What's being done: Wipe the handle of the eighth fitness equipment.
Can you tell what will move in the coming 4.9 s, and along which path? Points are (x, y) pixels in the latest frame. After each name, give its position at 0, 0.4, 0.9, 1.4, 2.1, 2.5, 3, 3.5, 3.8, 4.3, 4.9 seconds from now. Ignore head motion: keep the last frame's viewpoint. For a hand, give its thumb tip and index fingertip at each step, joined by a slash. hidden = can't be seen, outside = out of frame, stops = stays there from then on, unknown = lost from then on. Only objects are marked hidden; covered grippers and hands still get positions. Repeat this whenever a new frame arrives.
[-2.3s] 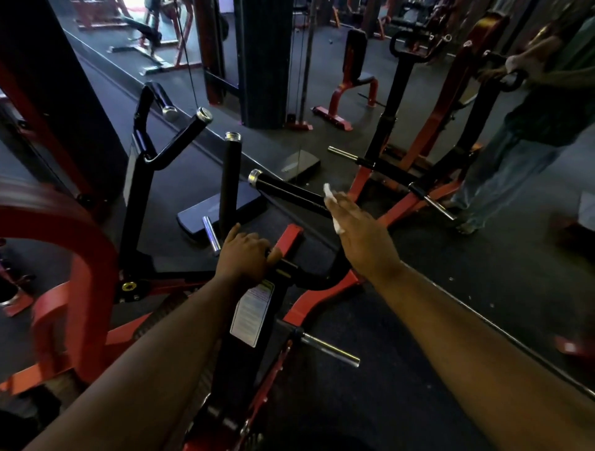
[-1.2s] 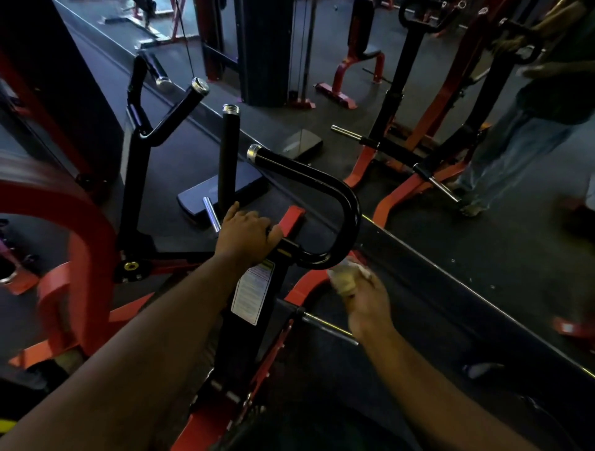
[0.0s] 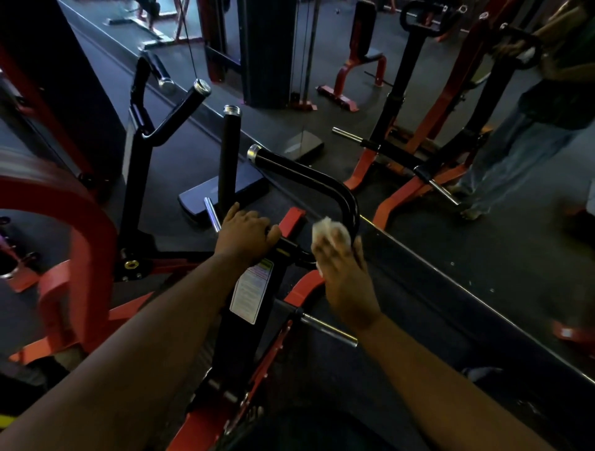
white cleaning wipe: (327, 234) (325, 243) (319, 248) (341, 204) (278, 164) (329, 192) (281, 139) (355, 181) (295, 141) (320, 190) (300, 184)
left hand: (276, 223)/(264, 239) (276, 223)/(266, 238) (276, 223)/(264, 238) (276, 224)/(264, 238) (276, 224)/(263, 238) (278, 224)/(265, 240) (290, 233)/(278, 221) (291, 234)/(274, 221) (289, 233)/(278, 220) (292, 238)/(281, 226) (292, 239)/(283, 229)
right hand: (329, 264)/(317, 237) (350, 258)/(329, 241) (329, 270)/(314, 259) (353, 225)/(342, 201) (283, 165)/(274, 142) (341, 191)/(313, 169) (275, 147)/(278, 149) (350, 187)/(340, 186) (298, 145)/(292, 124) (331, 193)/(314, 182) (312, 182)/(287, 171)

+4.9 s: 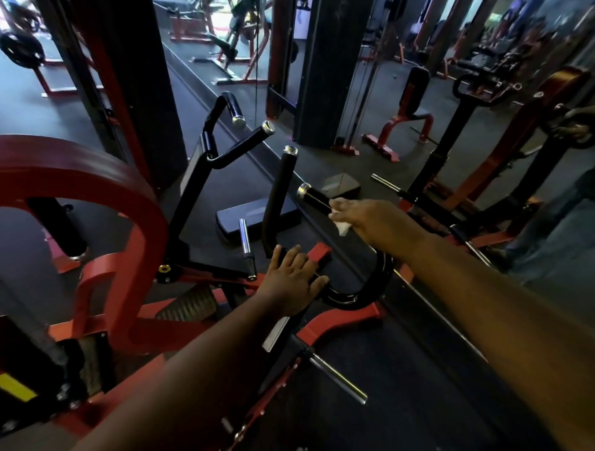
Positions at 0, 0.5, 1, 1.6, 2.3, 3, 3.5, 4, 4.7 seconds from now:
white cleaning wipe: (341, 225) (387, 264) (416, 267) (379, 303) (355, 321) (340, 293) (274, 156) (282, 194) (262, 209)
left hand: (324, 275)/(315, 263) (323, 276)/(315, 264) (322, 277)/(316, 264) (324, 277)/(315, 265) (322, 277)/(315, 264) (289, 295)/(297, 262) (280, 286)/(280, 251) (267, 288)/(269, 253) (282, 295)/(281, 258)
right hand: (353, 225)/(331, 211) (390, 284)/(380, 261) (421, 270)/(425, 252) (375, 313)/(378, 297) (359, 315)/(354, 311) (337, 308)/(327, 286) (283, 161)/(277, 149) (266, 218)/(260, 203) (264, 234)/(251, 230)

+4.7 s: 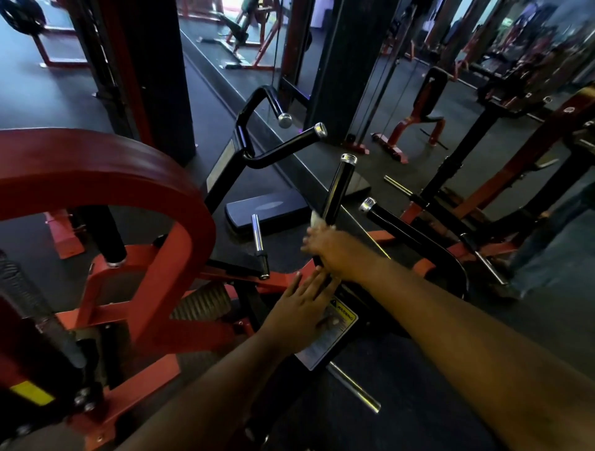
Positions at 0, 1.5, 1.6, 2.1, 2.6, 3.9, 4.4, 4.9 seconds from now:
white cleaning wipe: (316, 220) (320, 212) (357, 180) (327, 263) (189, 286) (76, 238) (103, 249) (123, 258)
left hand: (338, 316)/(335, 276) (344, 328)/(343, 284) (341, 330)/(343, 285) (284, 333)/(287, 286) (118, 262)/(121, 213) (41, 186)/(10, 133) stops
right hand: (318, 248)/(301, 243) (337, 232)/(313, 217) (341, 201)/(330, 181) (330, 279)/(312, 265) (195, 266)/(193, 264) (79, 219)/(81, 217) unknown

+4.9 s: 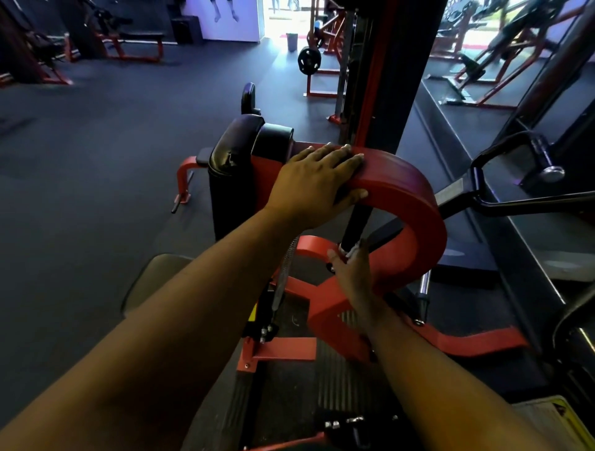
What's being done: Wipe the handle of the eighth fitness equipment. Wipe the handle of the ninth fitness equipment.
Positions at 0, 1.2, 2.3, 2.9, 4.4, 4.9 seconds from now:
white cleaning wipe: (351, 251) (345, 219) (311, 313) (158, 429) outside outside
left hand: (363, 190)/(356, 152) (363, 191)/(358, 152) (314, 259)/(318, 212) outside outside outside
right hand: (327, 250)/(352, 237) (360, 234)/(346, 213) (319, 311)/(311, 300) (160, 433)/(166, 434) outside outside

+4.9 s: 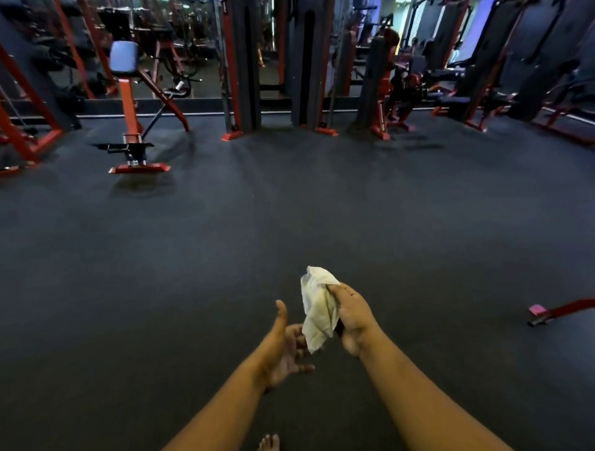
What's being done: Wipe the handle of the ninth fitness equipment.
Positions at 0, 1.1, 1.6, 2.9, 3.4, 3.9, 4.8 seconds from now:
white cleaning wipe: (318, 307) (348, 166) (342, 133) (337, 96) (337, 72) (337, 67) (331, 60)
left hand: (280, 301)/(323, 329) (337, 158)/(339, 157) (329, 125)/(327, 129) (335, 94)/(336, 94) (332, 64)/(335, 69) (336, 63)/(336, 63) (330, 59)/(331, 60)
right hand: (326, 287)/(317, 289) (366, 165)/(365, 161) (360, 131)/(360, 134) (339, 92)/(339, 93) (343, 71)/(339, 68) (340, 63)/(339, 66) (331, 57)/(331, 58)

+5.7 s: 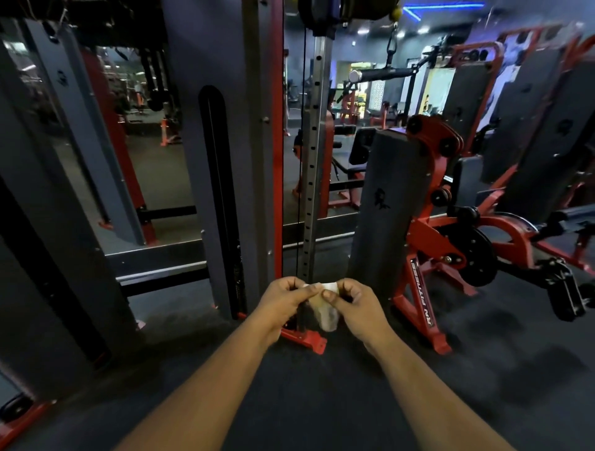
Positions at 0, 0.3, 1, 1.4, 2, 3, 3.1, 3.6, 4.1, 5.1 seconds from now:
white cleaning wipe: (324, 306) (311, 258) (339, 197) (389, 146) (405, 107) (426, 69) (407, 71) (430, 67) (440, 63) (408, 69)
left hand: (321, 287)/(311, 293) (293, 239)/(293, 244) (334, 182)/(335, 182) (399, 111)/(396, 104) (359, 79)/(355, 66) (390, 78)/(374, 69) stops
right hand: (325, 294)/(327, 296) (318, 244)/(315, 246) (340, 187)/(337, 188) (394, 140)/(389, 136) (412, 99)/(407, 99) (420, 76)/(418, 67) (401, 78)/(398, 69) (427, 73)/(425, 64) (438, 68)/(440, 60) (400, 73)/(396, 70)

